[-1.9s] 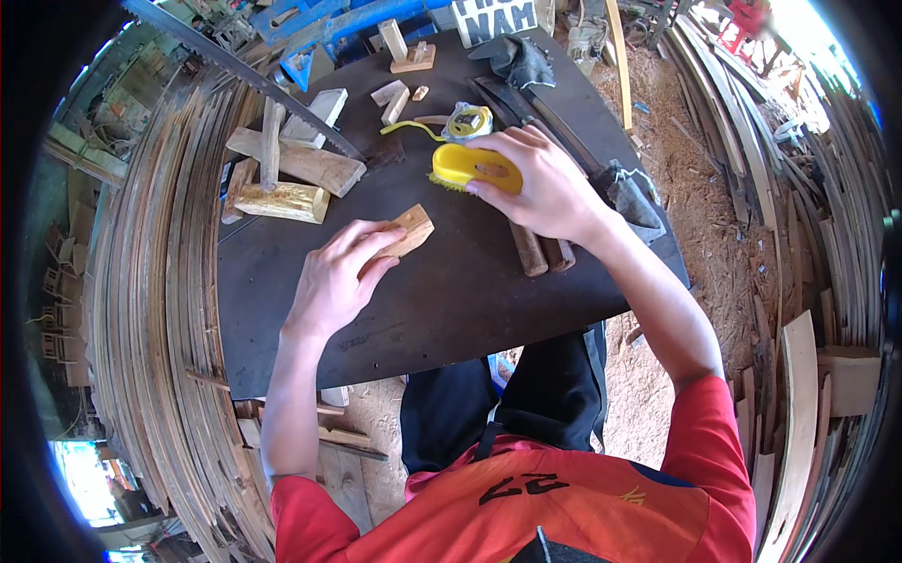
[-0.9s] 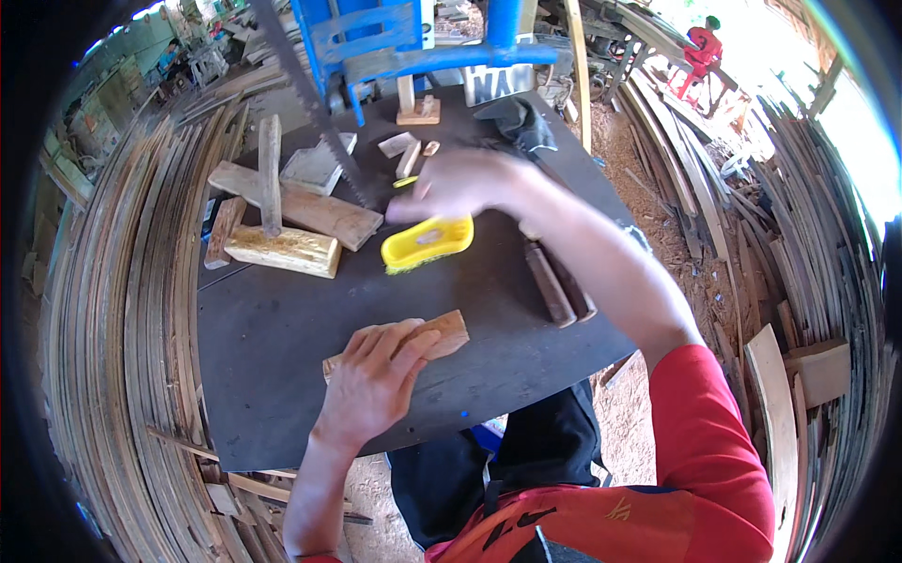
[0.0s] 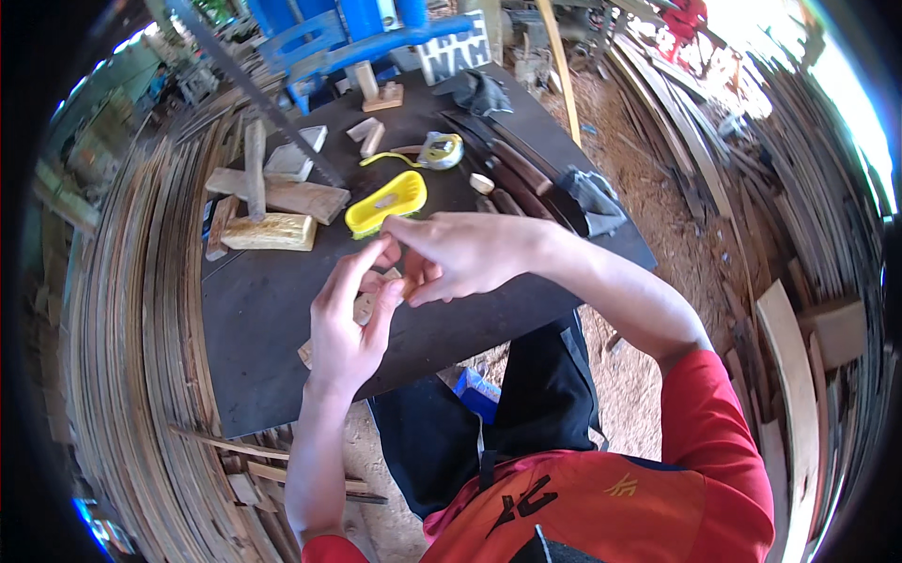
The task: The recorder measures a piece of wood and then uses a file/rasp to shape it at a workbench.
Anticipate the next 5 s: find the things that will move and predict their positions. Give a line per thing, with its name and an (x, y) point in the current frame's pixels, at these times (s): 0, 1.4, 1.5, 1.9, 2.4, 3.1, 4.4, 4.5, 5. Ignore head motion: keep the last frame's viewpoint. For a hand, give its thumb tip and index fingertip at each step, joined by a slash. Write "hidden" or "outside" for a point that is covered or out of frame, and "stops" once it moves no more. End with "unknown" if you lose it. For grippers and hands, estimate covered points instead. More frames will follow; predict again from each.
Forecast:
carved wooden workpiece: (361, 311) (361, 311) (361, 311) (361, 311) (358, 314) (353, 320) (356, 309) (361, 318) (397, 310)
long file with cloth-wrapped handle: (564, 183) (564, 183) (564, 183) (564, 183) (564, 183) (564, 183) (584, 176) (591, 176) (651, 193)
small pale wood offcut: (481, 183) (481, 183) (481, 183) (485, 183) (436, 234) hidden hidden hidden hidden
left hand: (395, 280)/(387, 241) (150, 390)/(140, 366) (180, 375)/(175, 354) (337, 351)/(335, 326) (341, 341)/(334, 313) (311, 370)/(294, 345) (334, 369)/(325, 360) (353, 374)/(346, 367) (427, 366)/(414, 315)
right hand: (414, 300)/(402, 255) (581, 187)/(595, 178) (563, 179)/(576, 164) (479, 190)/(491, 174) (440, 226)/(430, 219) (475, 141)/(474, 120) (595, 195)/(600, 178) (608, 190)/(610, 170) (667, 214)/(665, 183)

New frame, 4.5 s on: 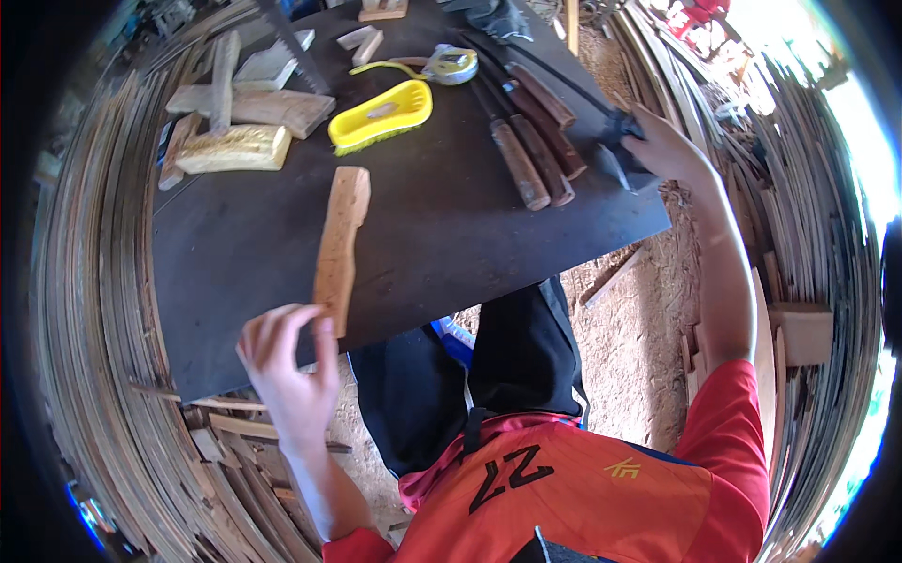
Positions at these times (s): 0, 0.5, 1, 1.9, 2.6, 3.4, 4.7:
carved wooden workpiece: (340, 249) (388, 240) (396, 242) (386, 275) (401, 269) (374, 284) (374, 284)
yellow and clear tape measure: (451, 65) (451, 65) (451, 65) (451, 65) (453, 61) (419, 152) (414, 183)
long file with cloth-wrapped handle: (613, 120) (674, 152) (602, 123) (599, 133) hidden hidden (599, 135)
left hand: (328, 321)/(319, 312) (421, 312)/(409, 247) (390, 256)/(334, 184) (325, 317)/(298, 261) (334, 297)/(321, 262) (315, 133)/(381, 87) (340, 214)/(351, 200)
right hand: (629, 139)/(632, 119) (688, 177)/(690, 146) (620, 133)/(625, 106) (610, 144)/(617, 130) (459, 82)/(443, 41) (416, 210)/(358, 124) (427, 193)/(416, 151)

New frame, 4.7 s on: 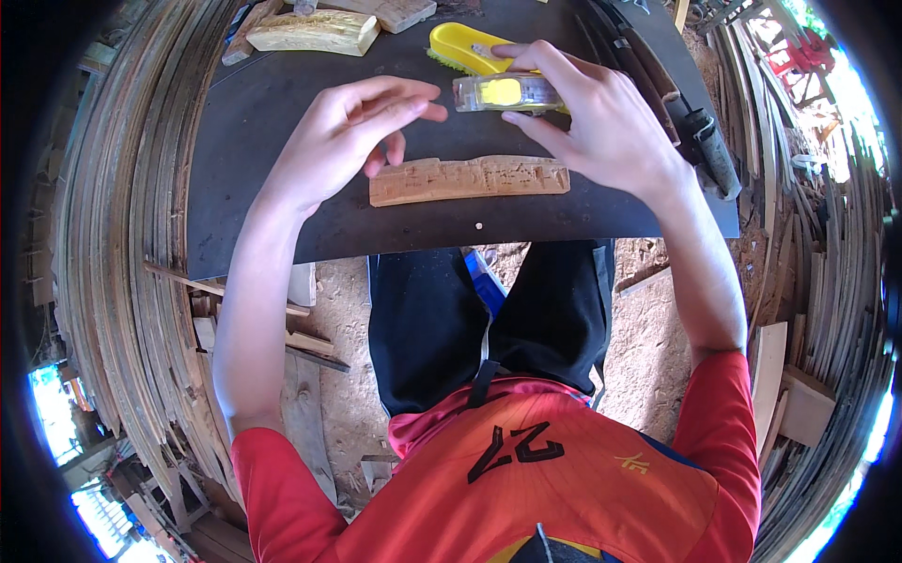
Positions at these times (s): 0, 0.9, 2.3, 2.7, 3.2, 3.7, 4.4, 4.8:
yellow and clear tape measure: (507, 94) (638, 140) (537, 134) (537, 137) (548, 140) (560, 141) (560, 141) (551, 141)
left hand: (418, 104)/(431, 98) (346, 169)/(346, 163) (318, 191)/(319, 177) (320, 195)/(323, 178) (321, 190)/(321, 174) (316, 192)/(317, 177) (316, 193)/(316, 177) (323, 197)/(322, 178)
right hand: (516, 111)/(517, 64) (637, 164)/(637, 108) (580, 165)/(582, 118) (577, 174)/(581, 126) (581, 178)/(583, 128) (566, 173)/(578, 129) (565, 175)/(577, 129) (576, 174)/(582, 127)

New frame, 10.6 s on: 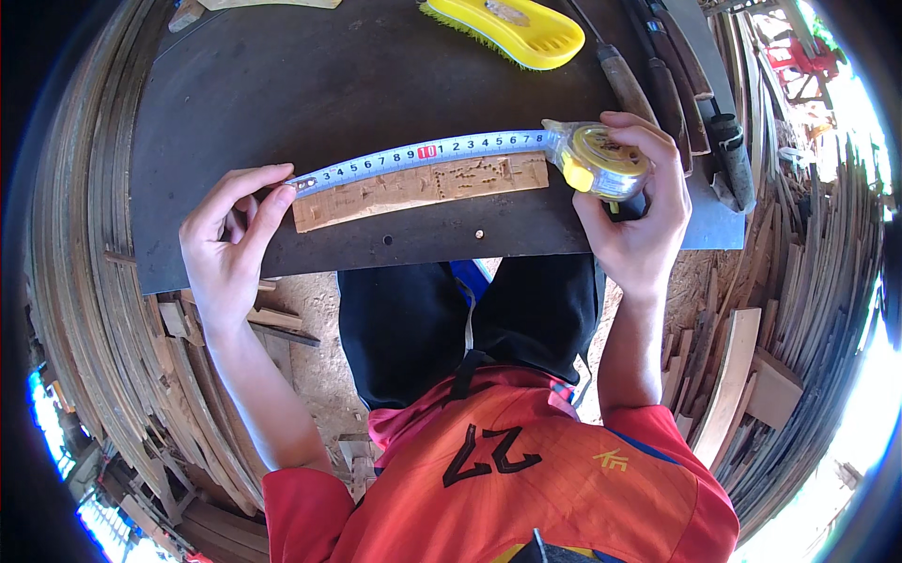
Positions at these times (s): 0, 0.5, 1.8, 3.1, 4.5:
right hand: (593, 183)/(616, 130) (578, 181)/(615, 138) stops

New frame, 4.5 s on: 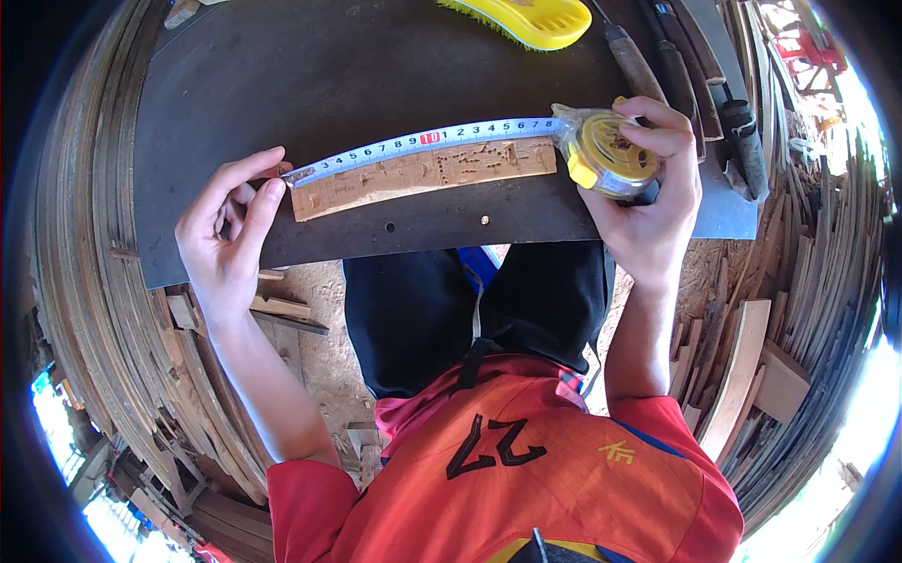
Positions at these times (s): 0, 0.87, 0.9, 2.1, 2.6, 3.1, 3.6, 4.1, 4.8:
carved wooden workpiece: (423, 172) (423, 172) (423, 172) (416, 162) (435, 130) (453, 138) stops
yellow and clear tape measure: (610, 152) (610, 148) (610, 148) (623, 142) (656, 144) (686, 175) (529, 286) (541, 291) (650, 180)
left hand: (270, 180)/(272, 152) (270, 176)/(271, 154) (270, 176)/(271, 154) (288, 180)/(279, 151) (277, 158)/(271, 128) (287, 189)/(273, 153) (460, 288)/(445, 225) (471, 300)/(456, 231) (314, 200)/(282, 194)
right hand: (580, 165)/(626, 131) (583, 162)/(632, 129) (584, 161)/(633, 128) (662, 127)/(614, 83) (700, 135)/(653, 84) (698, 204)/(695, 106) (532, 288)/(520, 263) (525, 292)/(538, 259) (631, 198)/(668, 151)

